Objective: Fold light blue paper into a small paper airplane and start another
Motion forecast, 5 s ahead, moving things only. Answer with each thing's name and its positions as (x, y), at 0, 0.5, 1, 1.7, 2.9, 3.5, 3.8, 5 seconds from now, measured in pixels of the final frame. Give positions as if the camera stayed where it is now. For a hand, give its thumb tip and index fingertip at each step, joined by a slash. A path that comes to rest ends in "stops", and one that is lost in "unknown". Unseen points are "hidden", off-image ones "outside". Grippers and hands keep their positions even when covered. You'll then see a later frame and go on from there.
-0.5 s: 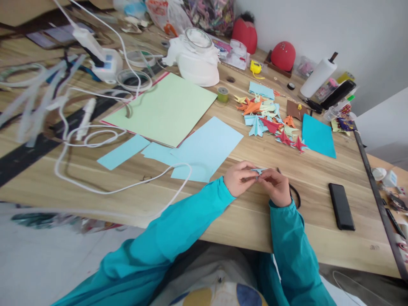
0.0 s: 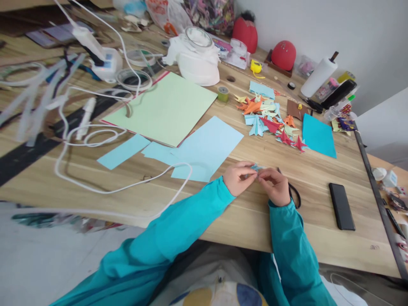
left hand: (256, 176)/(258, 174) (256, 173)/(255, 171) (255, 173)/(255, 174) (255, 173)/(255, 172) (253, 168)/(251, 170) (254, 170)/(252, 168) stops
right hand: (258, 178)/(258, 180) (259, 178)/(258, 178) (257, 178)/(252, 178) (256, 177)/(254, 177) (256, 177)/(254, 177) (256, 177)/(251, 175) (256, 177)/(252, 178) (255, 175)/(255, 175)

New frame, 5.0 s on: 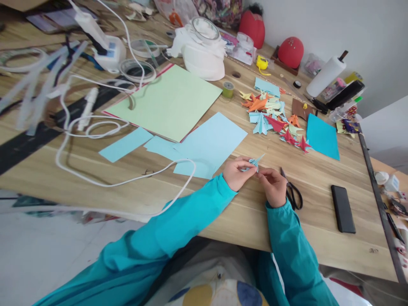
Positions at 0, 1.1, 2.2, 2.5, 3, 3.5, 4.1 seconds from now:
right hand: (259, 174)/(258, 174) (261, 175)/(263, 176) (260, 174)/(266, 170) (260, 174)/(266, 170) (260, 174)/(261, 172) (260, 176)/(258, 175) (258, 177)/(257, 176)

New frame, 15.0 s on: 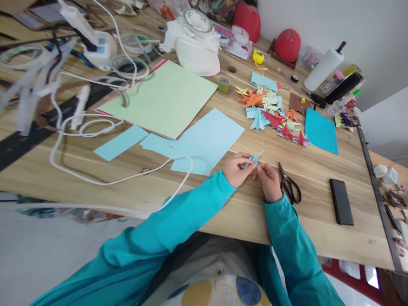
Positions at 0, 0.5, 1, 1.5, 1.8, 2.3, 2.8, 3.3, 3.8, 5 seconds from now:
small light blue paper airplane: (254, 160) (253, 159) (254, 160) (253, 158) (253, 157) (254, 161) (250, 166) (251, 168) (250, 166) (267, 172)
left hand: (256, 166)/(255, 165) (255, 164)/(254, 164) (258, 164)/(256, 166) (256, 167)/(255, 163) (256, 166)/(256, 162) (260, 169)/(248, 162) (260, 166)/(251, 159) (258, 166)/(252, 161) (260, 165)/(251, 160) (261, 170)/(257, 171)
right hand: (258, 167)/(257, 173) (258, 166)/(256, 170) (258, 166)/(258, 172) (259, 166)/(258, 170) (260, 166)/(261, 169) (260, 167)/(260, 171) (260, 167)/(259, 170) (262, 168)/(263, 176) (265, 166)/(264, 172) (272, 163)/(270, 167)

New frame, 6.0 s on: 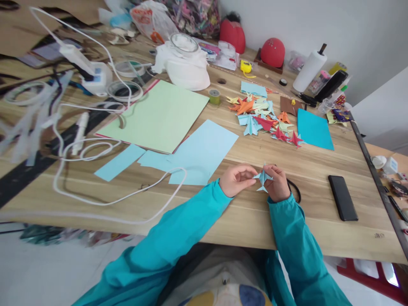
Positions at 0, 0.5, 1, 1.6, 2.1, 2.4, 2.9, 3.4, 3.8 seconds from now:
small light blue paper airplane: (263, 178) (263, 177) (262, 178) (259, 179) (256, 185) (252, 176) (251, 169) stops
left hand: (259, 182)/(258, 176) (258, 178)/(253, 175) (259, 182)/(254, 174) (261, 185)/(261, 177) (260, 181)/(258, 182) (255, 170)/(252, 171) (251, 166)/(246, 170) (254, 170)/(248, 164) (254, 175)/(255, 172)
right hand: (265, 166)/(265, 172) (266, 166)/(265, 171) (265, 166)/(264, 171) (262, 168)/(260, 171) (257, 174)/(256, 177) (268, 164)/(262, 168) (254, 172)/(254, 173) (259, 171)/(256, 170) (259, 172)/(255, 171)

